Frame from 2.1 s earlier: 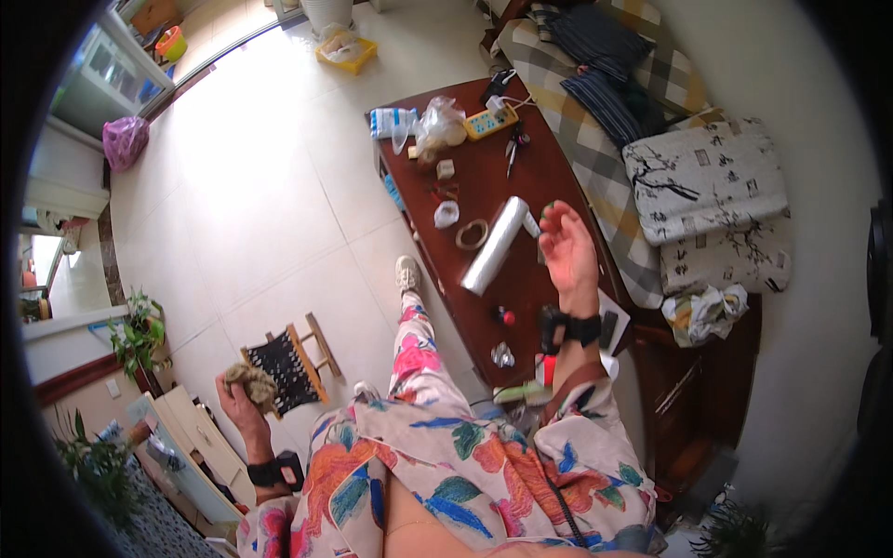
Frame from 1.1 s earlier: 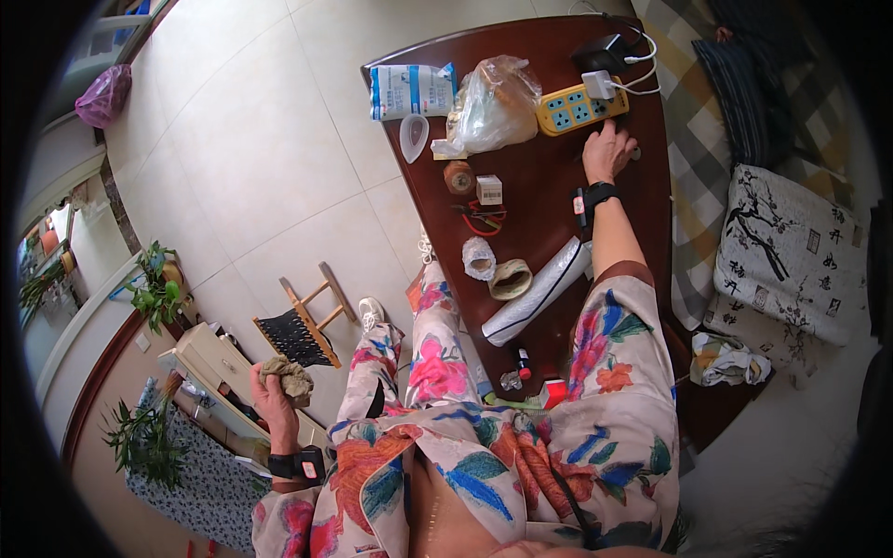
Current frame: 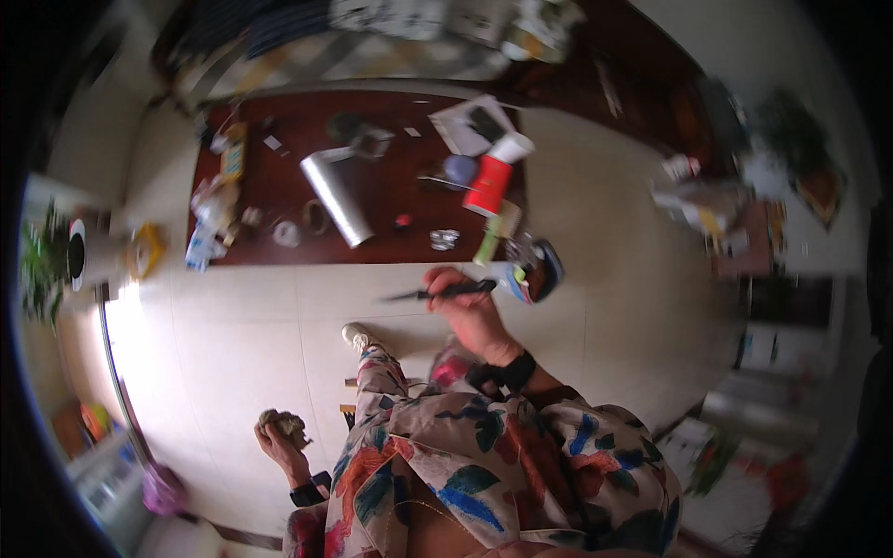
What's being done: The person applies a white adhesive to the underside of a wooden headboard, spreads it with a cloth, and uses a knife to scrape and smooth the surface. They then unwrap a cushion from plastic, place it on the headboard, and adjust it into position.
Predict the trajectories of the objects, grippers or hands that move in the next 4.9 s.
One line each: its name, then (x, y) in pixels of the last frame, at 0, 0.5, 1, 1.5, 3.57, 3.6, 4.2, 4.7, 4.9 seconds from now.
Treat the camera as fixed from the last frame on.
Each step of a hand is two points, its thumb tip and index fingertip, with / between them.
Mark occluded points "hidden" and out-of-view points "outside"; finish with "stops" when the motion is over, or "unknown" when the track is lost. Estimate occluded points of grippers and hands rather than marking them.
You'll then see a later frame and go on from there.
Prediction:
black-handled knife: (440, 292) (689, 449) (736, 401) (754, 386) (726, 111) (724, 110) (696, 105) stops
crumpled olive cloth: (285, 427) (543, 388) (624, 303) (748, 263) (663, 109) stops
left hand: (264, 417)/(268, 411) (543, 377)/(543, 369) (630, 288)/(628, 285) (749, 256)/(750, 253) (664, 108)/(656, 103) stops
right hand: (432, 303)/(434, 289) (685, 448)/(688, 445) (732, 412)/(733, 406) (755, 392)/(754, 391) (728, 117)/(725, 117) (725, 115)/(722, 116) (697, 109)/(695, 107) (690, 113)/(690, 110) (689, 113)/(688, 110)

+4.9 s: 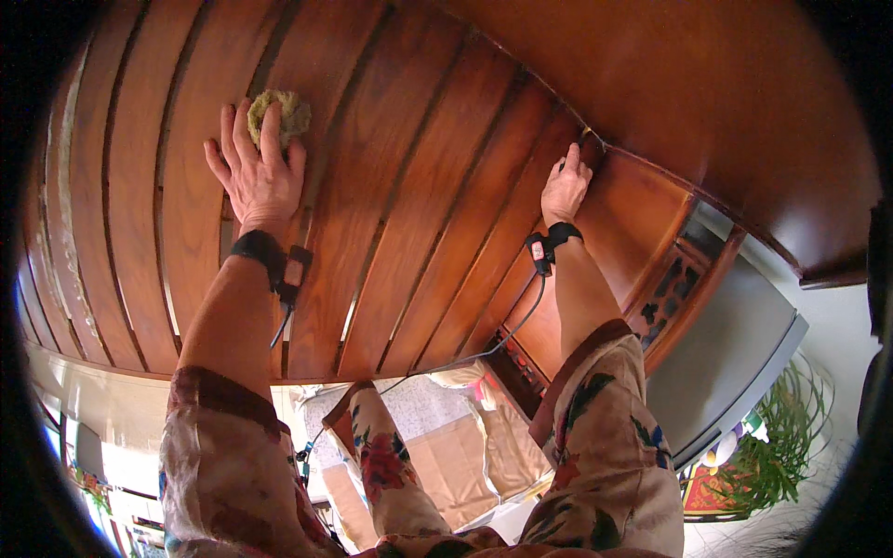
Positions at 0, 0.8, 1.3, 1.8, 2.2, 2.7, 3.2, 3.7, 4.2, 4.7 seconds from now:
crumpled olive cloth: (279, 119) (279, 120) (279, 121) (278, 122) (274, 122) (268, 120) (266, 118) stops
left hand: (288, 138)/(272, 98) (290, 145)/(277, 104) (291, 145)/(276, 104) (287, 146)/(274, 105) (283, 142)/(271, 103) (282, 138)/(260, 102) (278, 135)/(255, 100) stops
right hand: (561, 159)/(574, 144) (567, 146)/(576, 137) (571, 145)/(581, 139) (584, 153)/(590, 147) (578, 157)/(585, 151) (578, 158)/(587, 150) (579, 161)/(585, 154) (584, 164)/(587, 155) (582, 167)/(585, 158) (572, 162)/(581, 153)

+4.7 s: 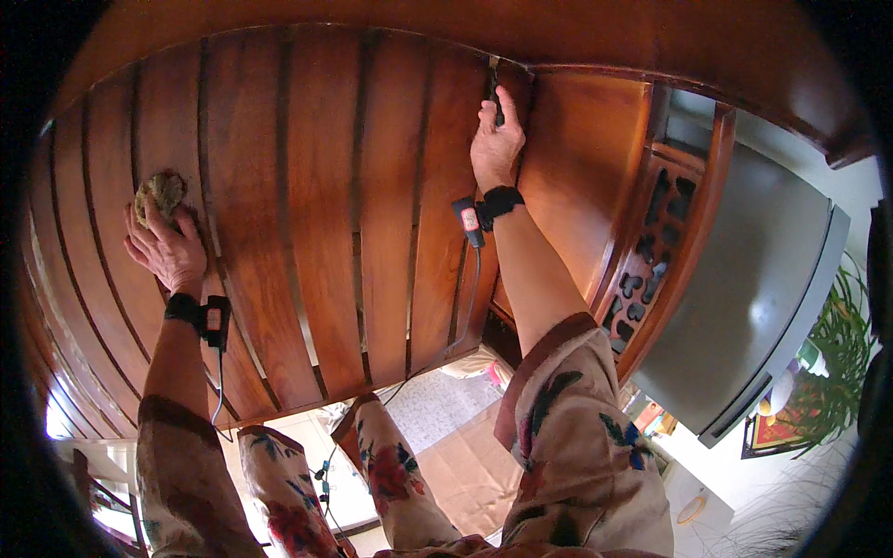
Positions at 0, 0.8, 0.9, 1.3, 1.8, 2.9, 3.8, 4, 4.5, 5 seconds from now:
black-handled knife: (495, 93) (501, 93) (494, 90) (491, 77) (501, 87) (511, 76) (510, 81) (512, 86) (508, 85) (500, 78)
left hand: (175, 207)/(144, 191) (181, 206)/(150, 189) (181, 207)/(152, 188) (186, 211)/(158, 186) (187, 210)/(159, 185) stops
right hand: (488, 101)/(498, 87) (498, 104)/(504, 91) (488, 102)/(495, 86) (468, 97)/(476, 81) (493, 93)/(503, 82) (507, 77)/(514, 70) (508, 85)/(516, 76) (509, 93)/(519, 83) (504, 94)/(516, 82) (486, 88)/(503, 74)

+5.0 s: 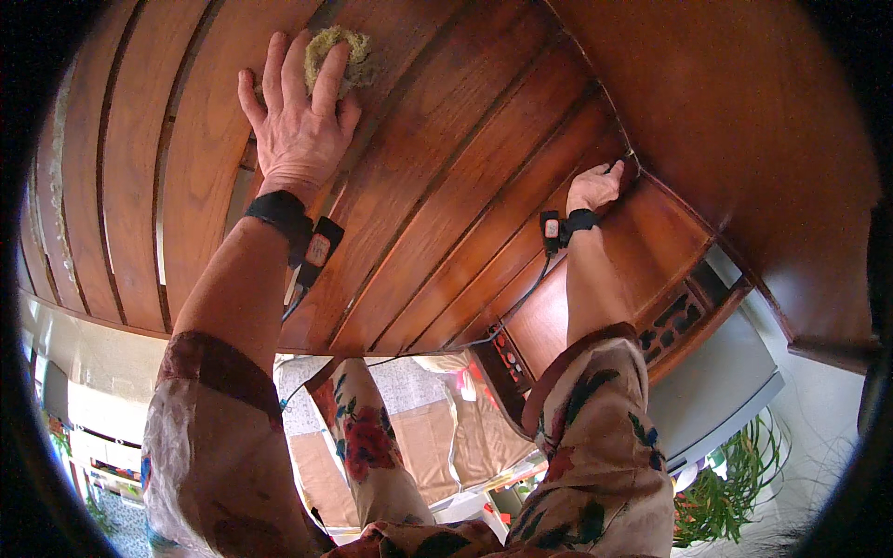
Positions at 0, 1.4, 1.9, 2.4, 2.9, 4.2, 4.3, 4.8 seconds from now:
right hand: (608, 164)/(623, 162) (596, 179)/(601, 180) (609, 179)/(599, 178) (597, 174)/(594, 177) (568, 188)/(580, 184) (567, 191)/(582, 185) (568, 193)/(583, 187) (614, 175)/(601, 181)

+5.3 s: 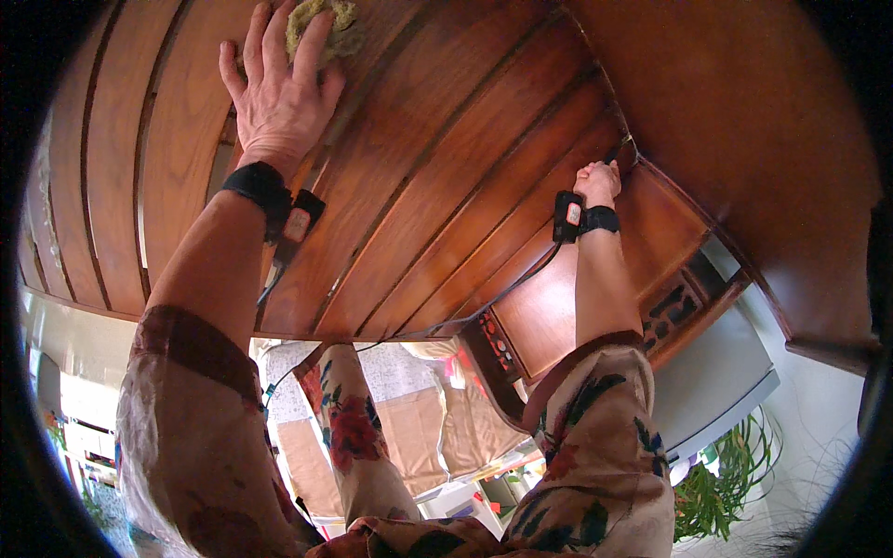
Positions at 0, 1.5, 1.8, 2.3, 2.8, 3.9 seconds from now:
black-handled knife: (611, 156) (616, 156) (610, 166) (507, 215) (507, 220) (521, 252)
crumpled olive cloth: (324, 29) (323, 27) (325, 26) (317, 25) (315, 21) (297, 19)
white glue bottle with green label: hidden hidden hidden (710, 463) (710, 463) (704, 446)
left hand: (329, 61)/(328, 8) (331, 60)/(329, 8) (332, 58)/(328, 8) (322, 48)/(316, 2) (323, 42)/outside (304, 35)/outside
right hand: (611, 156)/(594, 160) (618, 157)/(601, 167) (607, 174)/(595, 181) (484, 234)/(506, 224) (487, 242)/(511, 231) (701, 440)/(705, 442)

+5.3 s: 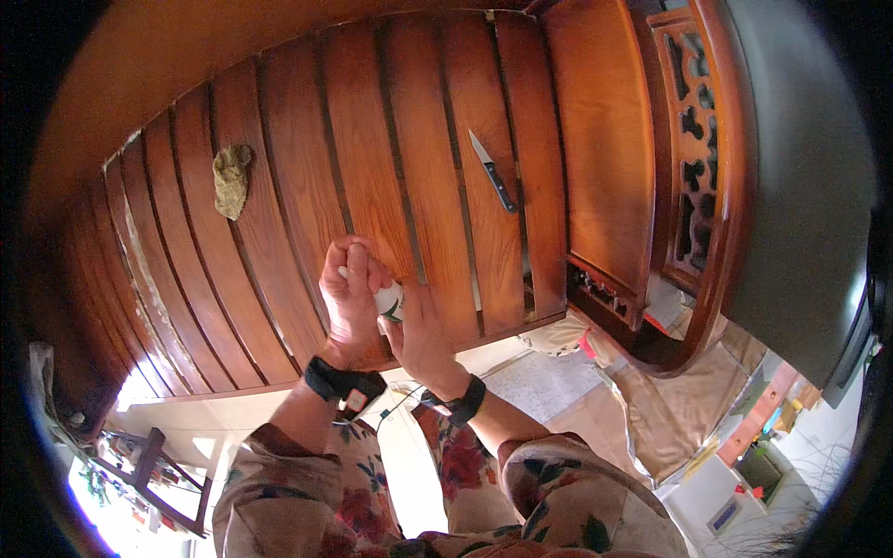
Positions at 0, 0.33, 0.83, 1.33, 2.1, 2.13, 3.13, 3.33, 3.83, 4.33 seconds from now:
white glue bottle with green label: (388, 297) (401, 344) (415, 340) (402, 314) (412, 277) (419, 268) (523, 48) (523, 41) stops
white nozzle cap: (349, 273) hidden hidden hidden (348, 226) (339, 212) (298, 115) (301, 117) stops
left hand: (356, 244)/(369, 247) (360, 274)/(382, 279) (374, 273)/(394, 280) (357, 262)/(370, 260) (359, 233)/(352, 227) (349, 220)/(343, 213) (301, 121)/(290, 109) stops
right hand: (379, 320)/(397, 283) (413, 338)/(387, 333) (408, 351)/(399, 328) (397, 328)/(418, 296) (403, 290)/(422, 257) (401, 287)/(421, 253) (503, 49)/(526, 44) (504, 42)/(525, 36) stops

